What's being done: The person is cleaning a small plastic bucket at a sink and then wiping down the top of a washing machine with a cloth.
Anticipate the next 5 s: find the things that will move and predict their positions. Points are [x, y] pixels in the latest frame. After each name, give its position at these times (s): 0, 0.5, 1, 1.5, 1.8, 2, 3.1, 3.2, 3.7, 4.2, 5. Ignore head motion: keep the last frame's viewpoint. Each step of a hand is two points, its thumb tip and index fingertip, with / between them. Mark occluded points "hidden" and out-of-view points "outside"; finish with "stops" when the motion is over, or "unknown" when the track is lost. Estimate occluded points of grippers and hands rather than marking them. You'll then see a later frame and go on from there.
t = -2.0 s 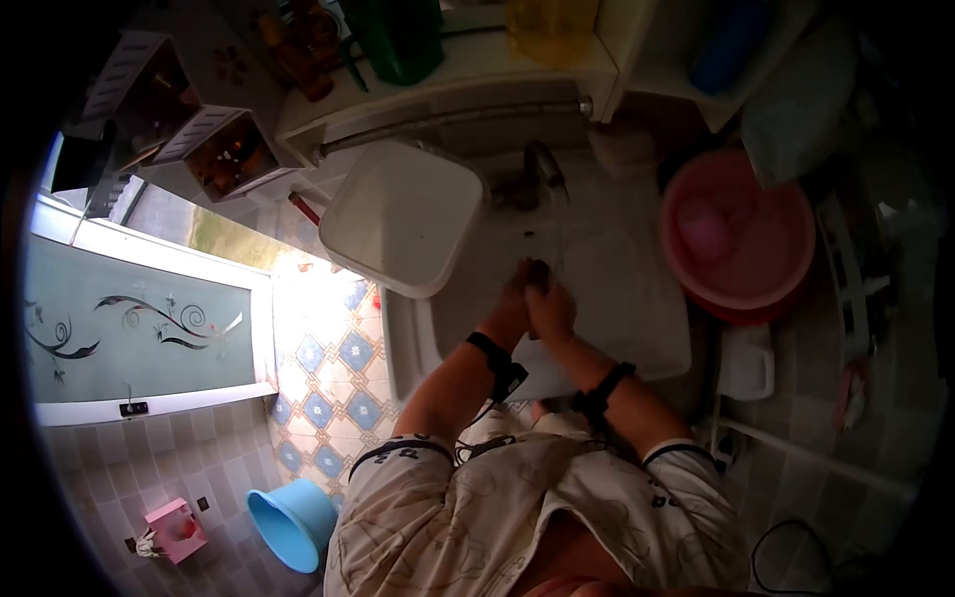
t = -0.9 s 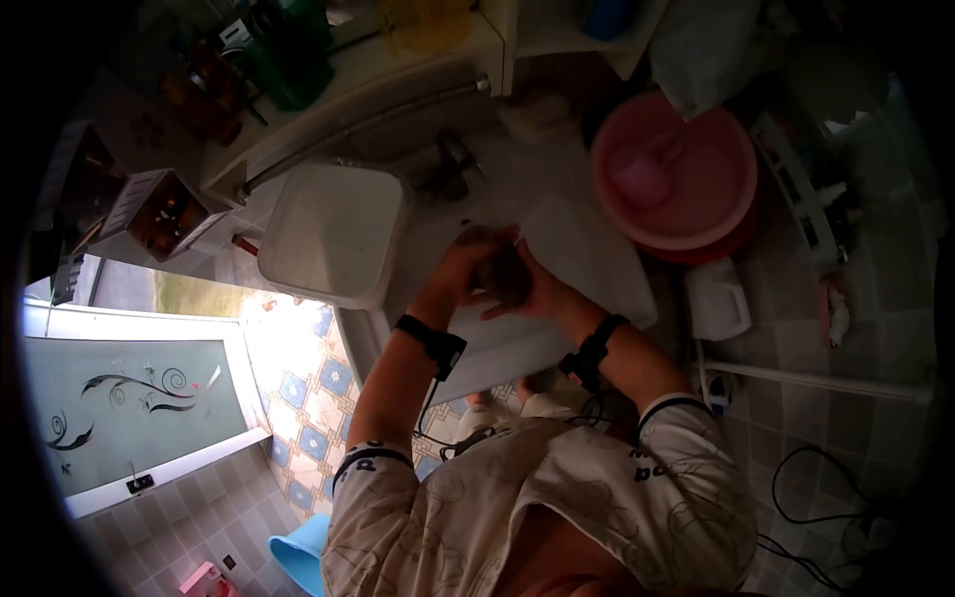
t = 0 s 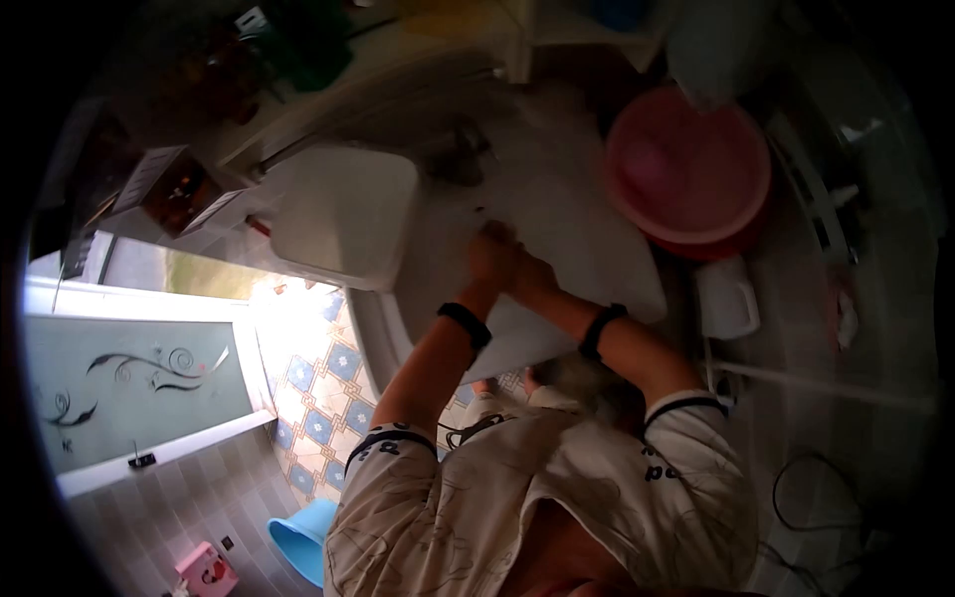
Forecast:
brown cloth: [504, 242] [514, 268] [513, 298] [485, 275] [471, 292] [458, 298] [304, 390] [302, 406] [298, 421] [310, 395] [301, 452]
white plastic bucket: [343, 213] [343, 213] [343, 213] [343, 213] [343, 213] [343, 213] [293, 302] [287, 319] [284, 328] [333, 283] [350, 240]
left hand: [520, 224]/[505, 229] [514, 226]/[506, 232] [529, 252]/[537, 227] [470, 251]/[469, 243] [449, 267]/[450, 264] [439, 271]/[439, 271] [263, 357]/[259, 344] [260, 374]/[253, 362] [257, 389]/[246, 380] [267, 348]/[263, 334] [251, 426]/[261, 420]
right hand: [493, 270]/[506, 254] [534, 258]/[516, 246] [506, 302]/[494, 299] [471, 295]/[481, 278] [460, 308]/[478, 290] [451, 321]/[461, 294] [415, 194]/[401, 173] [425, 194]/[410, 173] [281, 215]/[296, 226] [242, 236]/[267, 224] [302, 191]/[323, 176]

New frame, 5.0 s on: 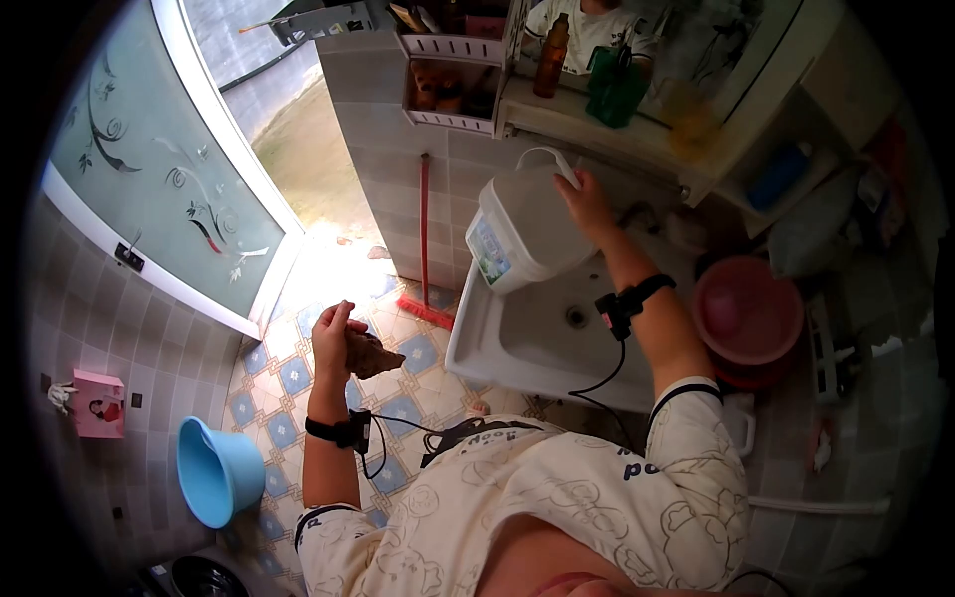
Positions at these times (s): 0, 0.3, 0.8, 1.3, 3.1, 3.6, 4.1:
brown cloth: [370, 355] [390, 370] [404, 453] [379, 504] outside hidden hidden
white plastic bucket: [531, 228] [536, 230] [535, 244] [568, 246] hidden hidden hidden
left hand: [344, 298]/[352, 302] [359, 314]/[369, 318] [357, 410]/[368, 409] [323, 474]/[333, 468] outside outside unknown
right hand: [556, 171]/[562, 175] [573, 187]/[601, 166] [547, 173]/[545, 156] [564, 200]/[552, 185] outside unknown

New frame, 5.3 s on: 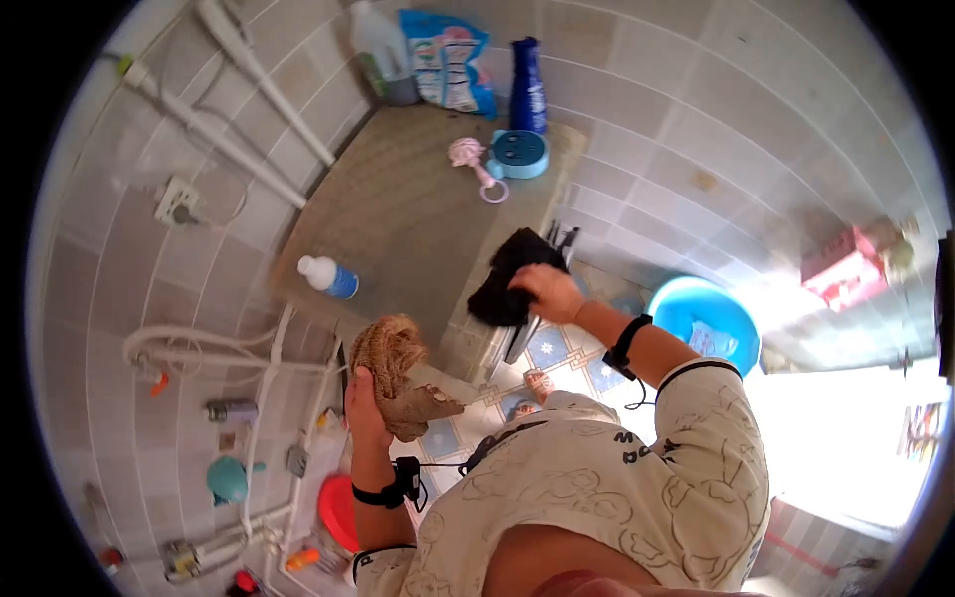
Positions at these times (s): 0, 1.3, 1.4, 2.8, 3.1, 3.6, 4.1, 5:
brown cloth: [398, 376] [600, 337] [623, 342] [441, 282] [463, 302] [394, 262] [446, 292] [437, 271]
black socks: [512, 278] [713, 391] [702, 386] [667, 386] stops
left hand: [358, 364]/[377, 351] [585, 305]/[583, 298] [610, 314]/[607, 305] [328, 316]/[343, 310] [425, 344]/[453, 352] [342, 345]/[350, 331] [384, 350]/[386, 357] [359, 380]/[354, 376]
right hand: [534, 302]/[516, 284] [715, 411]/[717, 403] [707, 407]/[708, 397] [564, 195]/[547, 179] [457, 193]/[437, 183] [503, 171]/[505, 174] [502, 208]/[503, 197] [421, 329]/[405, 306]

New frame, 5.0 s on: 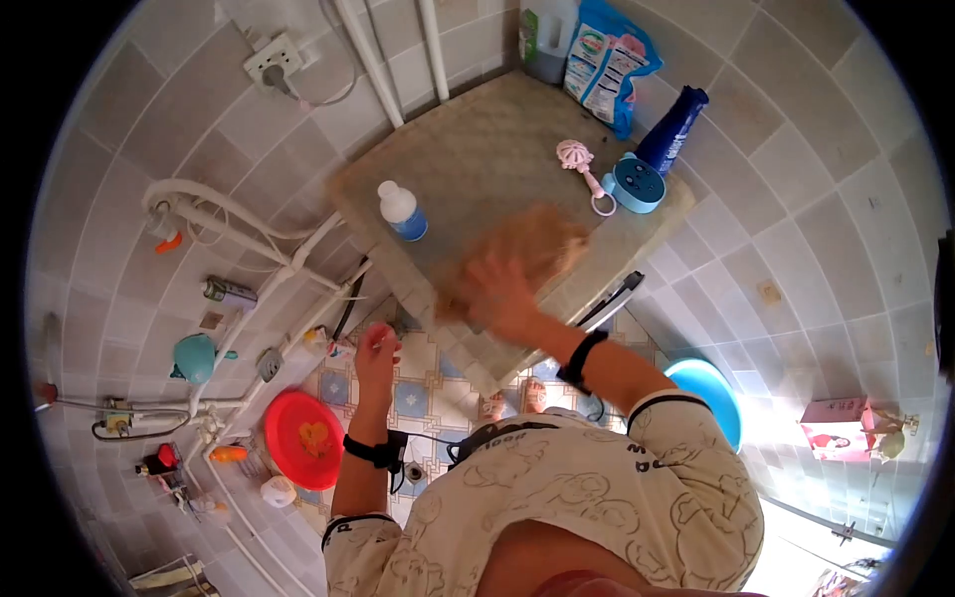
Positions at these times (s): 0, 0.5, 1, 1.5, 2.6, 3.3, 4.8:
brown cloth: [519, 261] [555, 279] [504, 314] [448, 284] [447, 197] [424, 168] [473, 228]
small white bottle with blue label: [401, 210] [401, 210] [401, 210] [401, 211] [301, 237] [291, 253] [287, 261]
left hand: [390, 330]/[384, 323] [401, 258]/[381, 243] [414, 226]/[376, 181] [414, 225]/[401, 194] [318, 251]/[310, 224] [303, 259]/[293, 241] [300, 269]/[289, 245]
right hand: [478, 309]/[471, 279] [558, 295]/[546, 258] [497, 333]/[498, 302] [446, 301]/[440, 279] [469, 172]/[473, 154] [430, 150]/[431, 136] [459, 211]/[465, 187]

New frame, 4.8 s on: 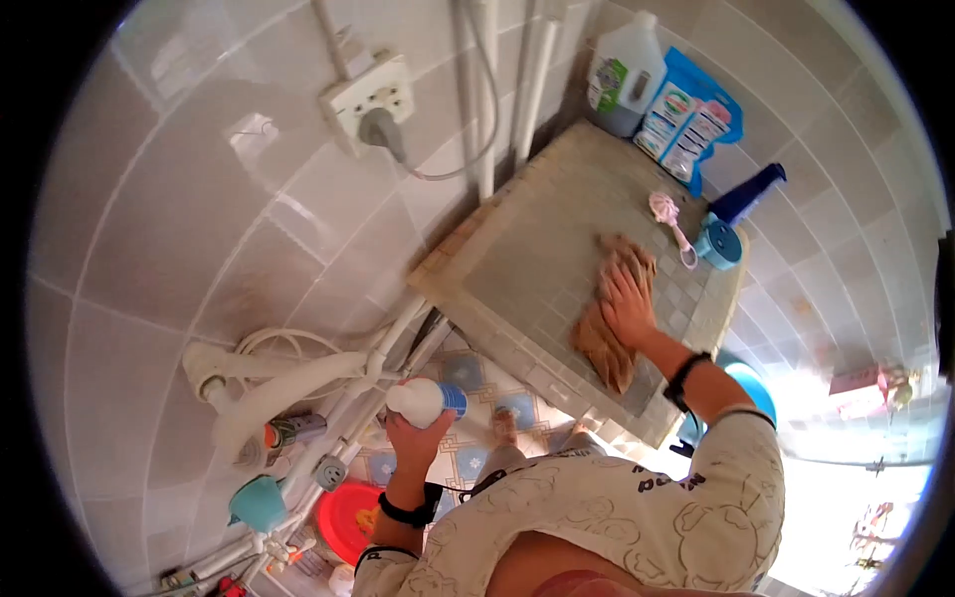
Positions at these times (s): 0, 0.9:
brown cloth: [616, 316] [666, 371]
small white bottle with blue label: [425, 400] [495, 240]
left hand: [452, 408]/[417, 378] [519, 244]/[480, 217]
right hand: [597, 299]/[596, 272] [667, 354]/[675, 327]

